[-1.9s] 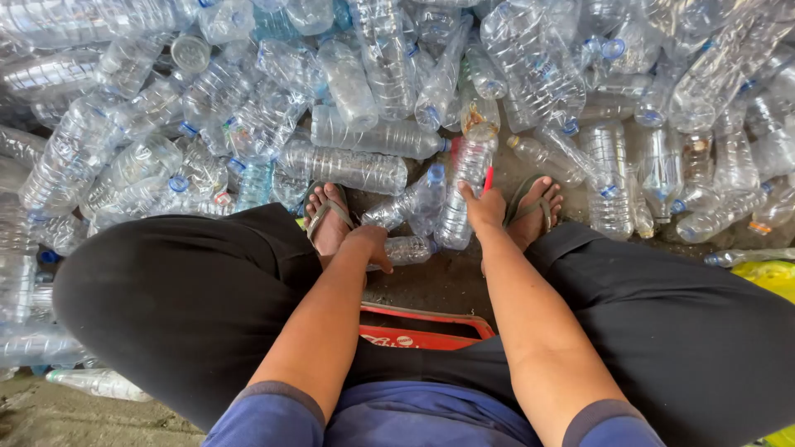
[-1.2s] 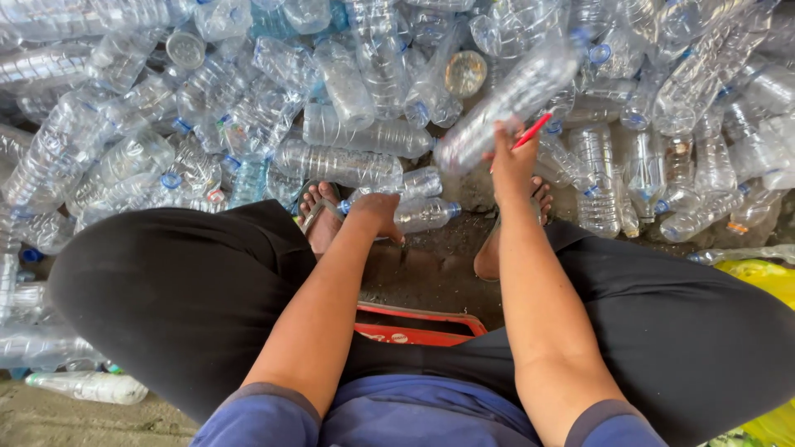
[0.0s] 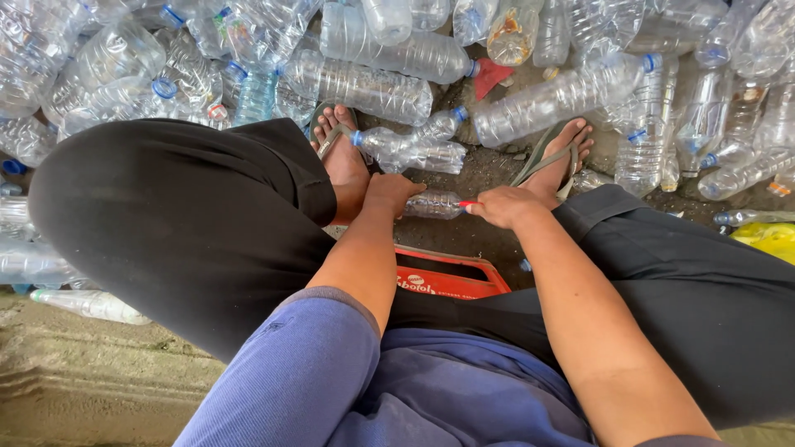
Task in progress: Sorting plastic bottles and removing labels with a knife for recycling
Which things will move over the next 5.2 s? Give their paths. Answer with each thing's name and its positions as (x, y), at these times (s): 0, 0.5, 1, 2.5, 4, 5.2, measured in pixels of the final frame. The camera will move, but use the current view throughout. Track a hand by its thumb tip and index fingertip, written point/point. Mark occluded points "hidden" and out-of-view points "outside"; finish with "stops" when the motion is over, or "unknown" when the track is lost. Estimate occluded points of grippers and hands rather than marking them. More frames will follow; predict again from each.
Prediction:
red utility knife: (466, 204) (475, 211) (467, 205) hidden (430, 204) (425, 204)
left hand: (398, 213)/(426, 183) (396, 213)/(422, 184) (397, 212)/(424, 182) (394, 206)/(411, 191) (394, 226)/(410, 184) (397, 228)/(410, 194)
right hand: (468, 207)/(485, 213) (475, 215)/(495, 219) (470, 208)/(486, 213) (483, 208)/(502, 224) (434, 209)/(451, 214) (432, 206)/(449, 217)

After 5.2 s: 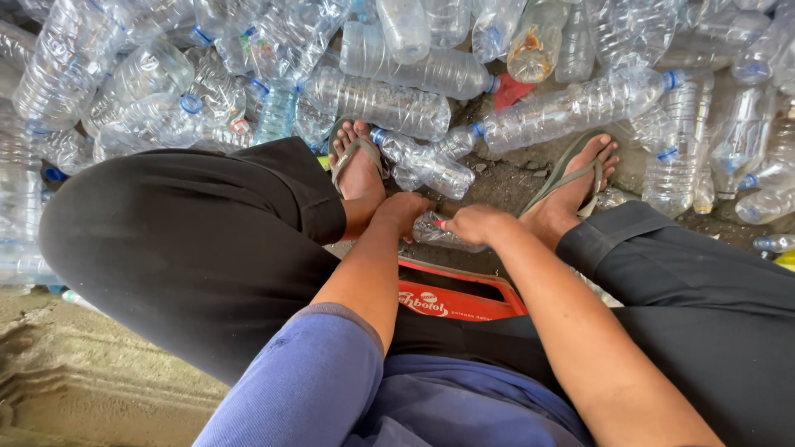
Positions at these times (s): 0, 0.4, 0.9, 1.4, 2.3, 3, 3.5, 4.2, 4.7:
red utility knife: (440, 223) (432, 226) (434, 230) (655, 276) outside outside outside outside outside
small clear bottle with blue cap: (439, 231) (431, 228) (434, 236) (461, 232) (465, 257) stops
left hand: (410, 245)/(424, 210) (408, 245)/(425, 210) (406, 245)/(419, 221) (414, 234)/(430, 211) (426, 230)/(424, 215) (572, 292)/(614, 167) (582, 257)/(632, 146) (563, 204)/(590, 131) (480, 218)/(495, 170)
right hand: (446, 227)/(463, 237) (441, 232)/(454, 240) (435, 235)/(452, 241) (664, 318)/(688, 325) outside outside/(786, 318) outside outside outside

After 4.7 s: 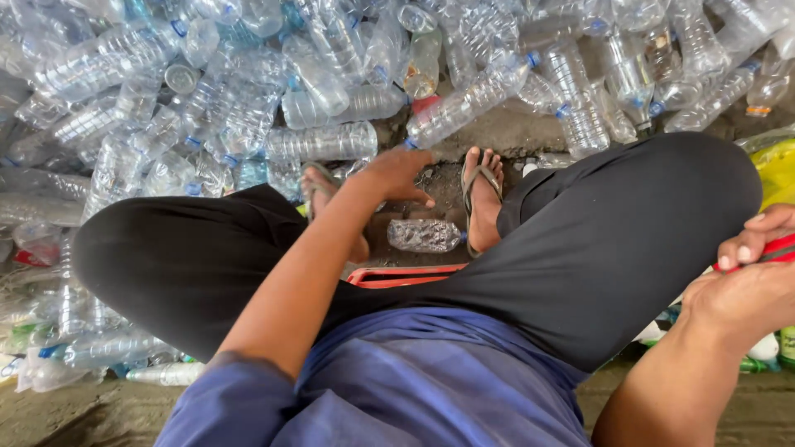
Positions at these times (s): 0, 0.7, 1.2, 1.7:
red utility knife: (768, 251) outside (776, 226) outside
small clear bottle with blue cap: (424, 236) (429, 251) (432, 130) outside
left hand: (423, 208)/(424, 167) (398, 262)/(399, 238) (409, 153)/(408, 131) (706, 267)/(744, 176)
right hand: outside/(766, 232) outside (736, 210)/(723, 204) (792, 238)/(794, 277)

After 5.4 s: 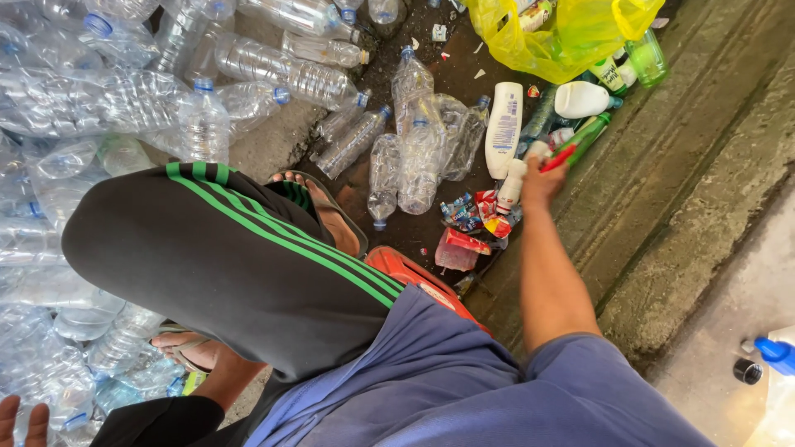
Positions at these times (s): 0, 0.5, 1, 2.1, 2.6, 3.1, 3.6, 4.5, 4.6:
red utility knife: (559, 158) (594, 166) (610, 149) (418, 160) (357, 135) (361, 50) (3, 412) (175, 330) (186, 329)
small clear ribbed bottle: (352, 143) (352, 143) (352, 143) (352, 143) (331, 162) (315, 47) outside (254, 346) (255, 338)
small white container: (537, 154) (564, 159) (580, 154) (580, 130) (580, 130) (580, 130) hidden hidden hidden
right hand: (536, 157)/(551, 158) (560, 161)/(578, 167) (577, 155)/(595, 163) (412, 170)/(424, 166) (329, 146)/(365, 147) (301, 59)/(346, 61) outside/(66, 417) (189, 351)/(203, 320) (198, 345)/(208, 320)

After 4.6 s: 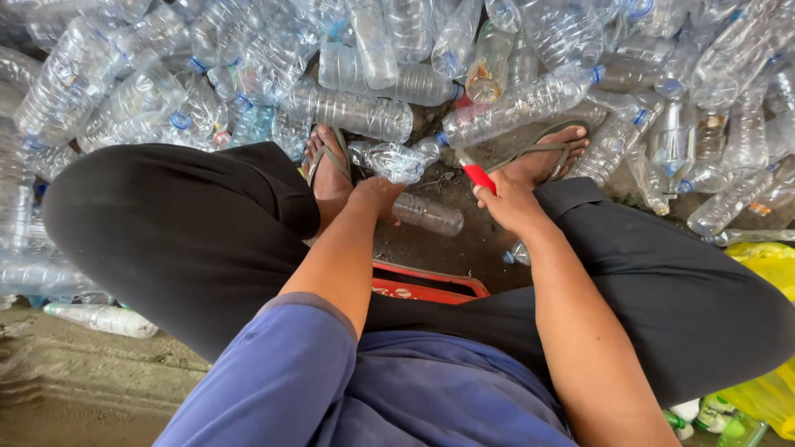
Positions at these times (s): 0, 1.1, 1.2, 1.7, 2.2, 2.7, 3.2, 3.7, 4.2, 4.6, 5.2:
red utility knife: (478, 176) (463, 215) (463, 216) (462, 226) (460, 214) (433, 222) (441, 221) (422, 218) (416, 215) (422, 215) (402, 212)
left hand: (395, 223)/(406, 186) (395, 224)/(408, 198) (393, 223)/(407, 198) (396, 222)/(409, 199) (396, 223)/(409, 201) (399, 226)/(412, 201) (398, 226)/(408, 199) (396, 228)/(403, 196) stops
right hand: (474, 194)/(485, 189) (484, 220)/(477, 208) (485, 223)/(476, 210) (484, 229)/(476, 223) (477, 217)/(476, 218) (449, 227)/(449, 226) (460, 222)/(463, 229) (435, 219)/(441, 221) (436, 223)/(435, 218) (432, 214)/(442, 221) (421, 220)/(422, 218)

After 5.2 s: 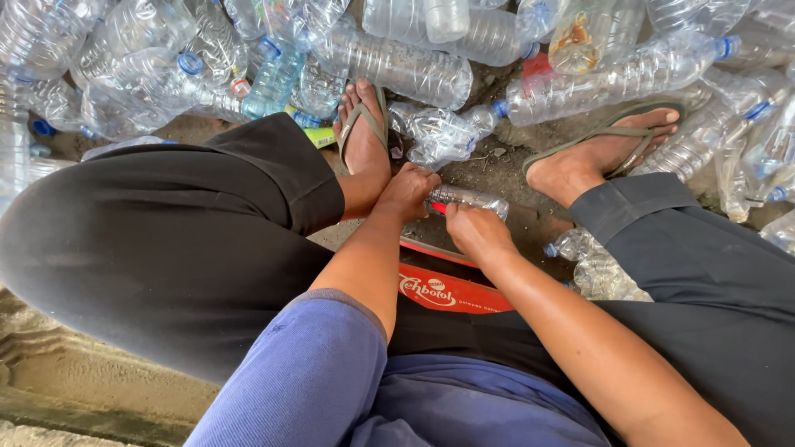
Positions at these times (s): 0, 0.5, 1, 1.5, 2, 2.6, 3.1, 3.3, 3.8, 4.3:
red utility knife: (439, 207) (439, 203) (438, 205) (444, 209) (733, 279) outside outside (789, 262) outside outside
small clear ribbed bottle: (468, 201) (466, 198) (463, 199) (463, 200) (467, 204) (454, 217) (519, 292) (519, 292) (519, 292) hidden
left hand: (425, 219)/(433, 186) (424, 215)/(433, 182) (423, 215)/(435, 182) (425, 216)/(438, 181) (427, 215)/(437, 191) (426, 219)/(446, 199) (539, 378)/(494, 221) unknown
right hand: (461, 219)/(461, 215) (462, 216)/(462, 212) (459, 219)/(459, 217) (459, 214)/(465, 225) (732, 326)/(727, 316) outside/(794, 298) outside (763, 289)/(787, 266) outside outside

